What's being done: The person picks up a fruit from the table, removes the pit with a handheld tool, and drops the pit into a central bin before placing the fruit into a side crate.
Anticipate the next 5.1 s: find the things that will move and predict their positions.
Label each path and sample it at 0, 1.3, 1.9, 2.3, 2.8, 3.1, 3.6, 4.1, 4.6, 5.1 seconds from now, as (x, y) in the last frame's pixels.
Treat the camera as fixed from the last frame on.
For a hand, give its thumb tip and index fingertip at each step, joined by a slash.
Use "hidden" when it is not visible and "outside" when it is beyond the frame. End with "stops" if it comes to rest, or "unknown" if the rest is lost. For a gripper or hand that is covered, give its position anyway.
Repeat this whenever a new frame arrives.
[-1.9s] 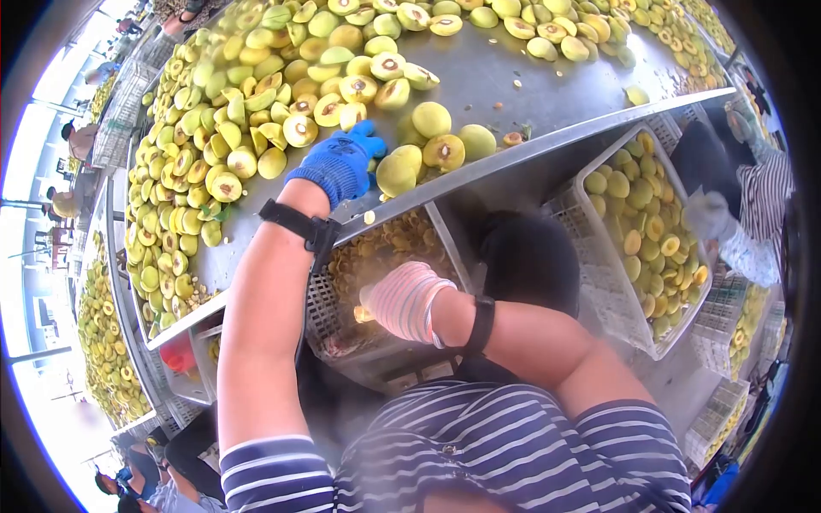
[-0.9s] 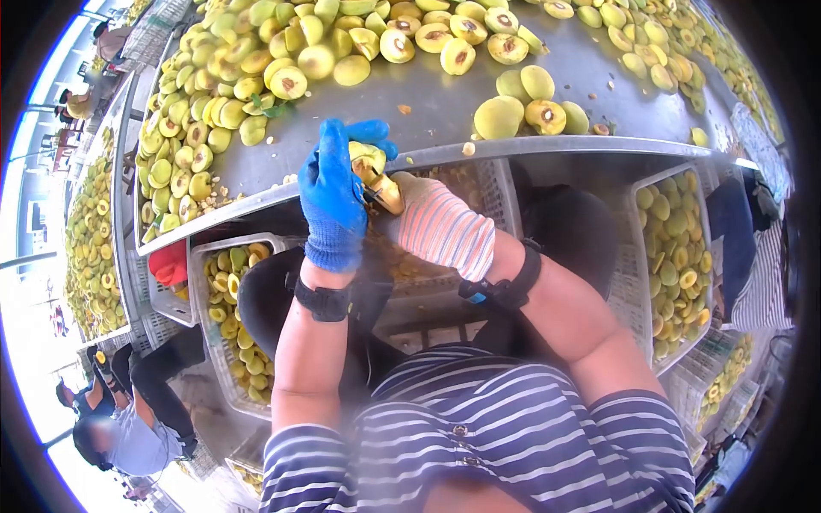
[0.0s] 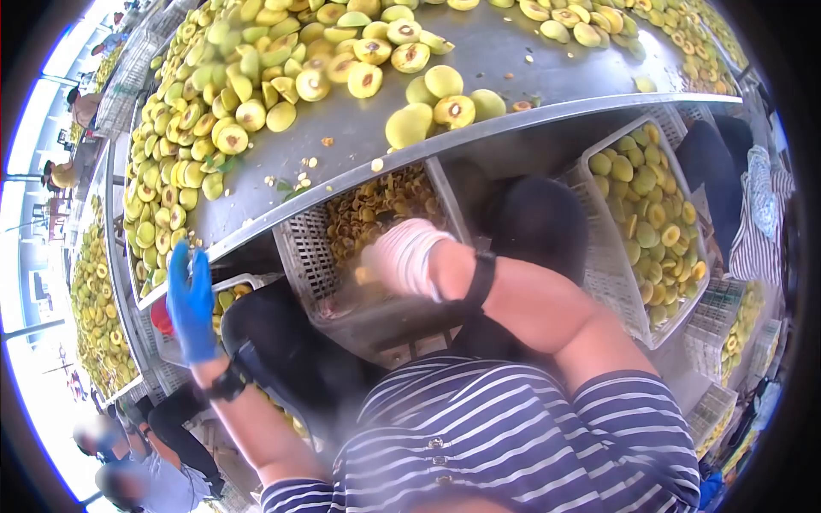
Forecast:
pitting tool with wooden handle: (366, 273) (314, 225) (320, 284) (349, 260) (341, 214) (318, 204) (321, 213) (318, 230) (374, 275) (370, 261)
yellow-green peach half: (405, 128) (289, 205) (231, 256) hidden hidden hidden hidden hidden hidden hidden
yellow-green peach half: (281, 117) (281, 117) (281, 117) (281, 117) (267, 137) (275, 193) (288, 198) (303, 198) hidden hidden
yellow-green peach half: (421, 114) (421, 114) (421, 114) (421, 114) (421, 114) (421, 114) (421, 114) (421, 114) (421, 114) (365, 109)
left hand: (198, 257)/(183, 242) (254, 181)/(283, 163) (189, 240)/(217, 218) (225, 171)/(225, 154) (269, 127)/(270, 119) (291, 193)/(277, 162) (268, 172)/(285, 167) (255, 161)/(313, 165) (197, 242)/(193, 233) (365, 91)/(372, 85)
right hand: (393, 278)/(389, 272) (308, 261)/(315, 261) (345, 310)/(336, 297) (378, 265)/(373, 251) (354, 232)/(362, 213) (323, 226)/(331, 203) (327, 228)/(328, 218) (323, 276)/(331, 271) (396, 279)/(395, 274) (402, 269)/(397, 257)

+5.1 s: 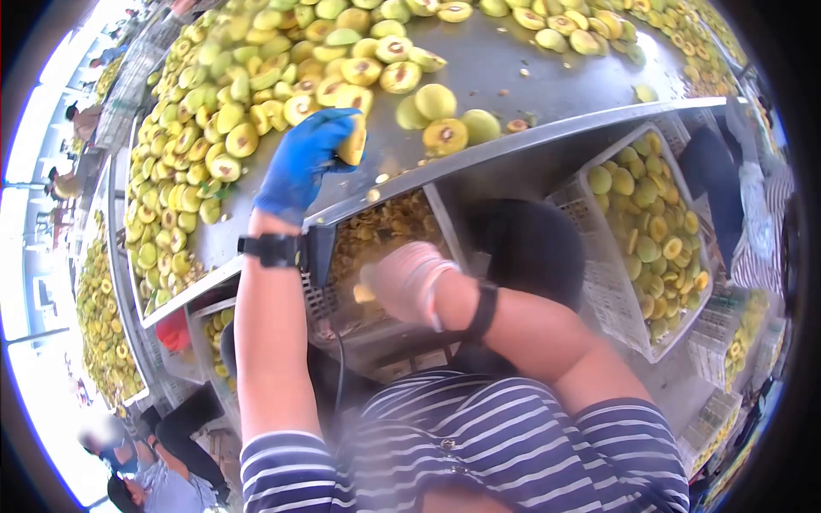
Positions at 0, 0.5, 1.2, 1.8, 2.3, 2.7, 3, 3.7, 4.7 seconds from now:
pitting tool with wooden handle: (363, 292) (300, 234) (299, 260) (364, 292) (385, 271) (310, 257) (282, 270) (321, 289) (381, 254)
yellow-green peach half: (351, 140) (264, 232) (286, 228) (216, 328) hidden hidden hidden hidden hidden
yellow-green peach half: (354, 99) (354, 99) (354, 99) (354, 99) (361, 104) (248, 262) (234, 282) (242, 271) hidden
yellow-green peach half: (412, 112) (412, 112) (412, 112) (412, 112) (412, 112) (412, 112) (412, 112) (412, 112) (328, 134)
left hand: (349, 123)/(359, 113) (254, 222)/(261, 202) (257, 204)/(285, 199) (203, 313)/(193, 303) (367, 108)/(354, 89) (247, 252)/(240, 232) (228, 268)/(224, 245) (193, 251)/(221, 244) (313, 116)/(341, 109)
right hand: (395, 300)/(390, 287) (300, 256)/(307, 238) (292, 302)/(305, 299) (387, 293)/(389, 286) (411, 276)/(411, 267) (304, 282)/(303, 252) (287, 291)/(289, 267) (336, 318)/(336, 306) (403, 273)/(405, 253)

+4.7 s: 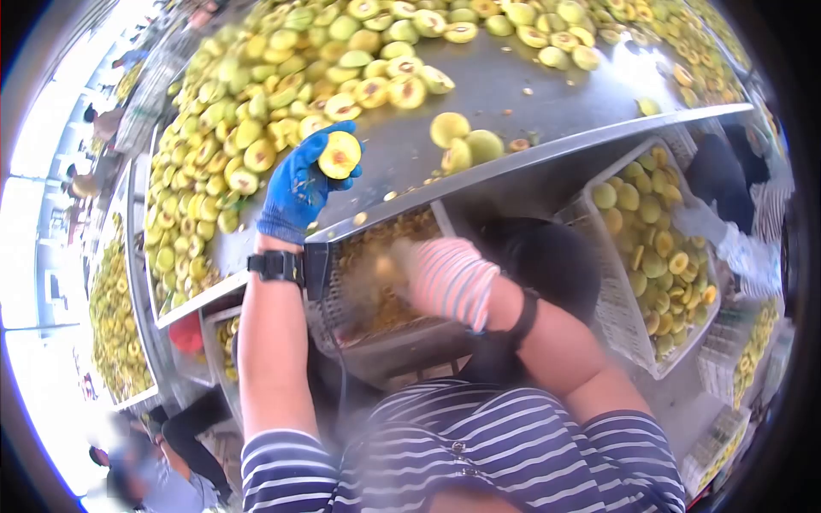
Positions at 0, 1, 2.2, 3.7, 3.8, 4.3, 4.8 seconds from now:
pitting tool with wooden handle: (385, 267) (332, 269) (386, 284) (336, 271) (333, 276) (370, 314) (395, 305)
yellow-green peach half: (339, 154) (322, 232) hidden hidden hidden hidden hidden
yellow-green peach half: (449, 130) (449, 130) (359, 153) (321, 243) (320, 250) hidden hidden
yellow-green peach half: (457, 156) (457, 156) (457, 156) (457, 156) (457, 156) (457, 156) (435, 154)
left hand: (324, 138)/(350, 131) (278, 216)/(325, 197) (352, 133)/(371, 128) (287, 202)/(335, 225) (283, 209)/(331, 230) (201, 310)/(190, 303) (449, 148)/(447, 137)
right hand: (405, 285)/(408, 267) (336, 318)/(340, 312) (409, 295)/(412, 283) (333, 310)/(339, 307) (336, 316)/(345, 309) (392, 316)/(392, 312) (425, 310)/(421, 306)

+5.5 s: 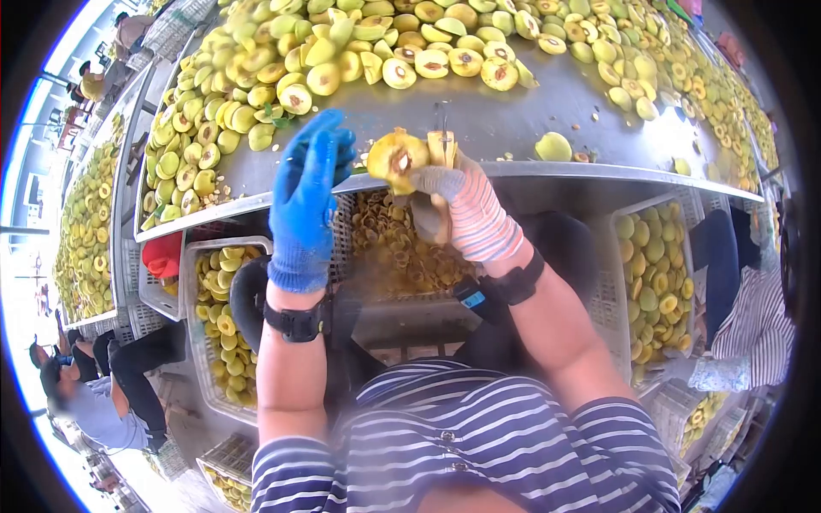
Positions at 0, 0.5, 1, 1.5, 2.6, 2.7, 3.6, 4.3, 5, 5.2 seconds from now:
pitting tool with wooden handle: (443, 146) (377, 192) (374, 210) (386, 209) (376, 212) (375, 212) (383, 236) (432, 283) (460, 269) (467, 207)
yellow-green peach half: (396, 159) (343, 175) (356, 180) (363, 184) (366, 180) (366, 182) (384, 205) hidden hidden hidden
yellow-green peach half: (553, 147) (553, 147) (553, 147) (553, 147) (553, 147) (553, 147) (553, 147) (553, 147) (509, 100) (417, 88)
left hand: (326, 140)/(340, 123) (328, 148)/(354, 142) (320, 137)/(366, 153) (323, 132)/(386, 146) (343, 130)/(380, 154) (347, 129)/(382, 161) (377, 148)/(405, 181) (481, 127)/(488, 90) (519, 110)/(514, 82) (385, 63)/(436, 55)
right hand: (412, 174)/(406, 167) (375, 213)/(383, 189) (366, 228)/(363, 217) (373, 234)/(364, 222) (369, 230)/(361, 223) (362, 235)/(351, 230) (379, 283)/(377, 279) (451, 291)/(448, 284) (478, 280)/(476, 275) (455, 238)/(461, 210)

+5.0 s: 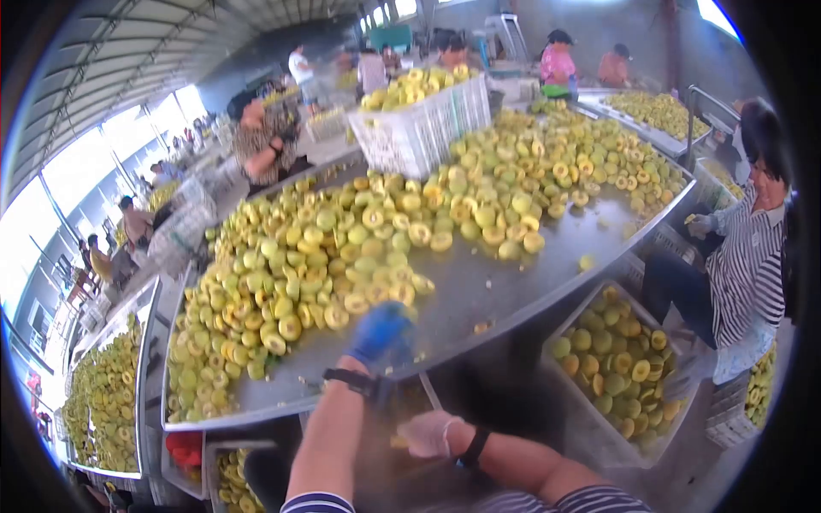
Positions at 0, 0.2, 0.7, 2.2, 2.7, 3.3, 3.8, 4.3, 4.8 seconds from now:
pitting tool with wooden handle: (399, 441) (386, 402) (335, 395) (338, 422) (358, 436) (387, 474) (384, 473) (381, 469) (373, 472)
yellow-green peach half: (405, 315) (326, 342) (310, 386) (332, 404) (280, 418) hidden hidden hidden hidden
left hand: (406, 324)/(403, 303) (300, 338)/(329, 321) (294, 376)/(308, 366) (319, 374)/(342, 392) (244, 395)/(281, 394) (231, 492)/(221, 489) (260, 474)/(248, 464) outside (274, 508)/(264, 498)
right hand: (413, 445)/(414, 443) (381, 422)/(385, 404) (334, 407)/(333, 400) (337, 449)/(342, 447) (373, 459)/(372, 449) (389, 488)/(392, 471) (387, 482)/(389, 469) (389, 481)/(384, 473) (381, 490)/(372, 474)

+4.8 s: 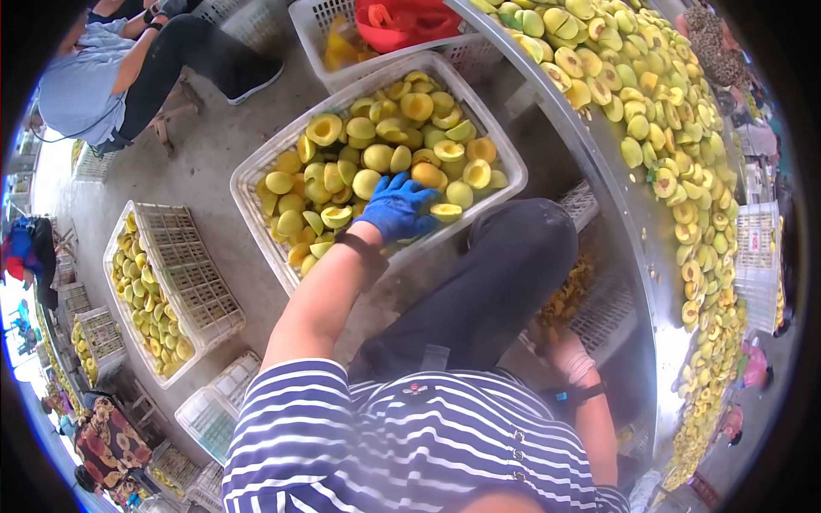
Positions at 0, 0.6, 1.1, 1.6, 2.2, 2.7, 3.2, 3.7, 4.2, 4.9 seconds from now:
pitting tool with wooden handle: (550, 333) (556, 334) (555, 329) (553, 331) (556, 328) (561, 325) (558, 326) (563, 320) (559, 329) (561, 329)
left hand: (431, 219)/(435, 192) (329, 148)/(330, 133) (355, 244)/(347, 212) (382, 239)/(378, 223) (381, 251)/(383, 251) (401, 124)/(404, 103) (303, 180)/(295, 156) (316, 294)/(309, 285) (331, 273)/(320, 273) (245, 206)/(246, 209)
right hand: (535, 352)/(541, 326) (550, 352)/(550, 340) (541, 345)/(539, 335) (544, 345)/(547, 333) (544, 344)/(549, 332) (549, 339)/(553, 330) (550, 351)/(552, 346) (550, 337)/(550, 329) (538, 341)/(536, 339) (544, 340)/(547, 337)

